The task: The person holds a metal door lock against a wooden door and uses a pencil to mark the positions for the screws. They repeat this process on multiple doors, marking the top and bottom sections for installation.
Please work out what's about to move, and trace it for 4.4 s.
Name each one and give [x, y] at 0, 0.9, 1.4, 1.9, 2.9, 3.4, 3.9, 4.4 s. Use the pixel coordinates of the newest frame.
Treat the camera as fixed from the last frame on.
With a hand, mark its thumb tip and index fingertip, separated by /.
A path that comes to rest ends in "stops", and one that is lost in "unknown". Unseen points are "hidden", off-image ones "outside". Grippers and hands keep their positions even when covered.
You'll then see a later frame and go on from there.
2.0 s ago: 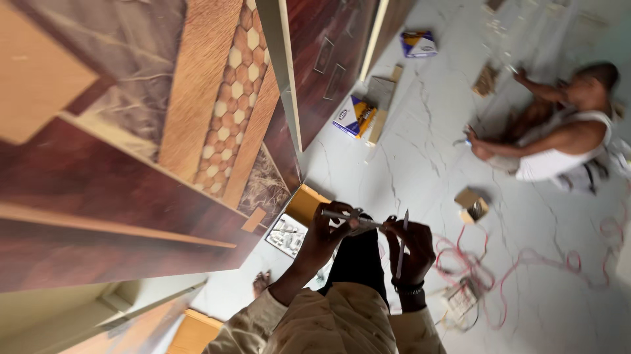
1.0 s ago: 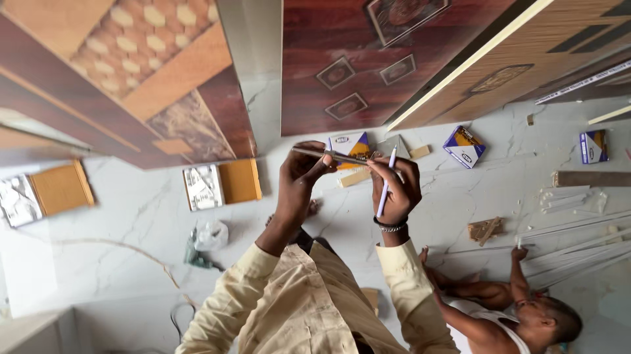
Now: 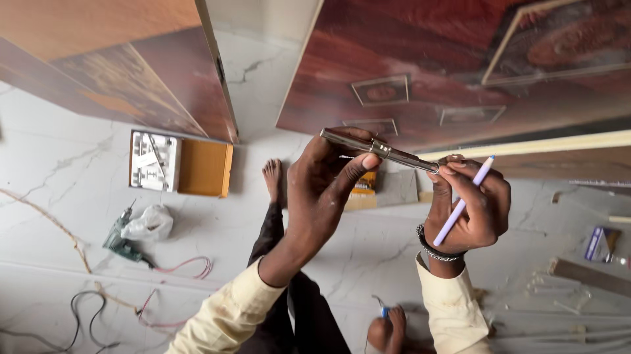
lavender pen: [464, 201] [472, 31] [476, 28] [474, 24] [478, 21] [481, 27] [479, 30] [474, 34]
steel door latch bolt: [383, 150] outside outside outside outside outside outside hidden
left hand: [372, 159]/[367, 139] outside outside outside outside outside outside outside
right hand: [433, 164]/[448, 167] outside outside outside outside outside outside outside

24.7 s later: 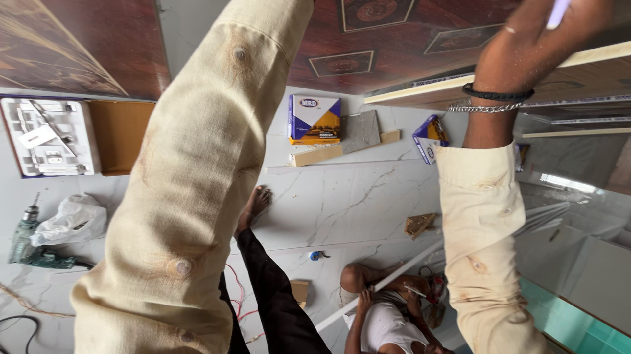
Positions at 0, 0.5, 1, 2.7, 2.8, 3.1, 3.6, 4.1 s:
lavender pen: hidden hidden [425, 95] [302, 294] [298, 292] [294, 291] [249, 275] [215, 259]
steel door latch bolt: hidden hidden [353, 83] hidden hidden [309, 121] stops

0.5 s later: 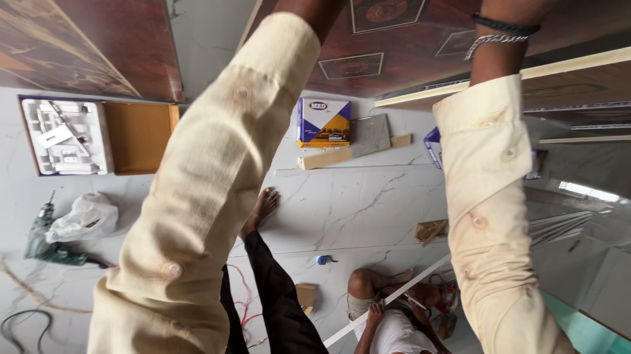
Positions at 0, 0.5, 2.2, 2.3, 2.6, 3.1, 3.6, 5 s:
lavender pen: hidden [435, 95] [307, 298] [303, 296] [298, 295] [253, 277] [219, 260] hidden
steel door latch bolt: hidden [363, 85] hidden hidden [319, 123] stops

